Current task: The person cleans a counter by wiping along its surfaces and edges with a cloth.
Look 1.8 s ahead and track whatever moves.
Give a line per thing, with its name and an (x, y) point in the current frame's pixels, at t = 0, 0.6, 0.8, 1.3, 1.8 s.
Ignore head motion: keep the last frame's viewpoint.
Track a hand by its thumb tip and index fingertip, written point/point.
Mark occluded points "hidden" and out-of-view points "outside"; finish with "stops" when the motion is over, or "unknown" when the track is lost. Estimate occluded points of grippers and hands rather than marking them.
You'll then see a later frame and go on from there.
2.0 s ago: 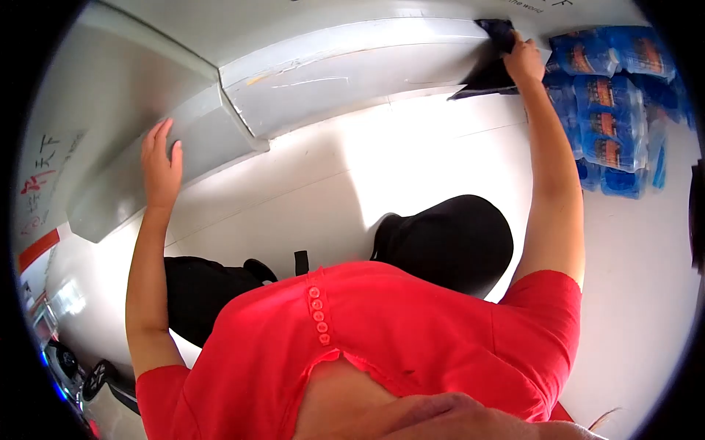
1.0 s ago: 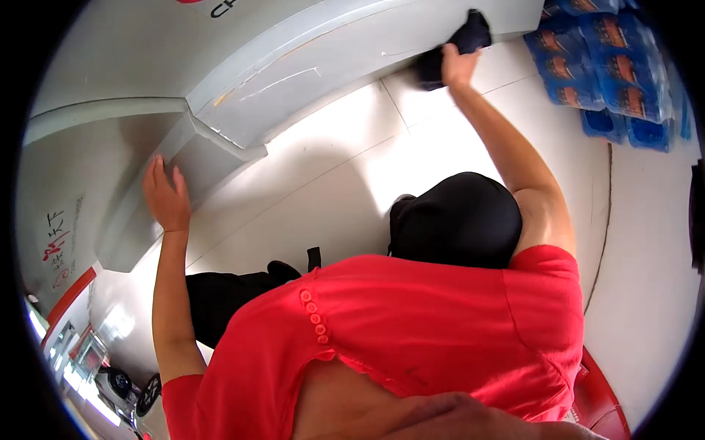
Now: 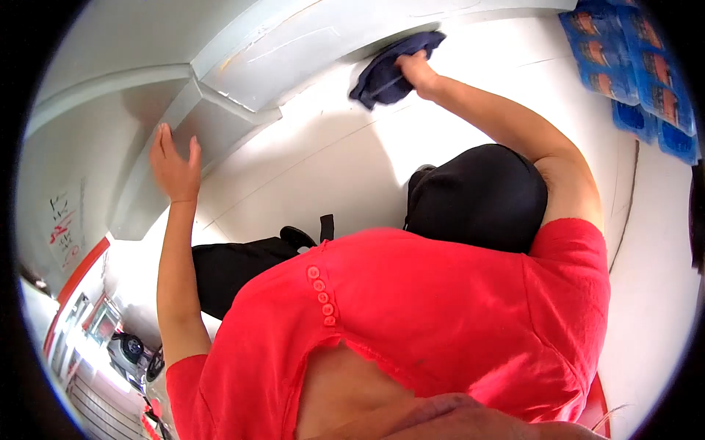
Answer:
dark navy cloth: (389, 69) (493, 52) (474, 56) (370, 126) (537, 81)
right hand: (396, 56)/(406, 54) (515, 38)/(521, 23) (486, 51)/(495, 37) (381, 107)/(364, 93) (549, 80)/(559, 75)

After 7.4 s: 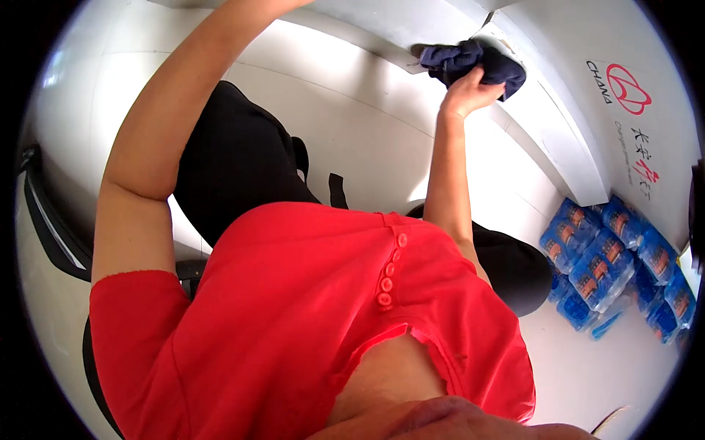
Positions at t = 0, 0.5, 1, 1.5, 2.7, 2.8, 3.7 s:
dark navy cloth: hidden (450, 68) (402, 6) (337, 52) outside outside (286, 12)

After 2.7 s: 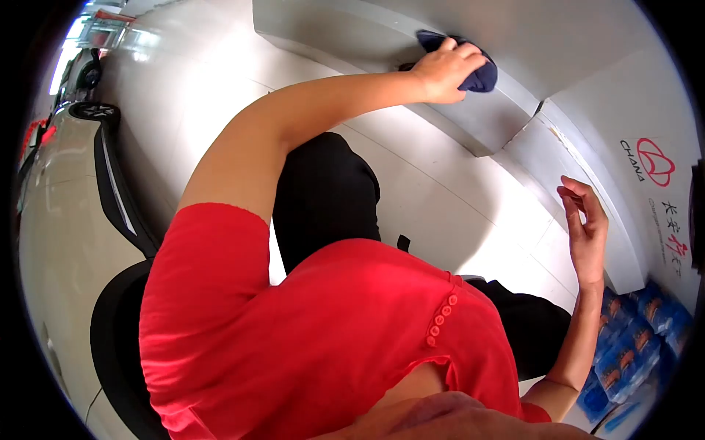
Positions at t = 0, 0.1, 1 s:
dark navy cloth: (471, 66) (479, 78) (384, 86)
left hand: (460, 91)/(482, 63) (458, 100)/(490, 88) (388, 94)/(396, 79)
right hand: (567, 200)/(563, 182) (564, 202)/(560, 184) (564, 213)/(562, 196)

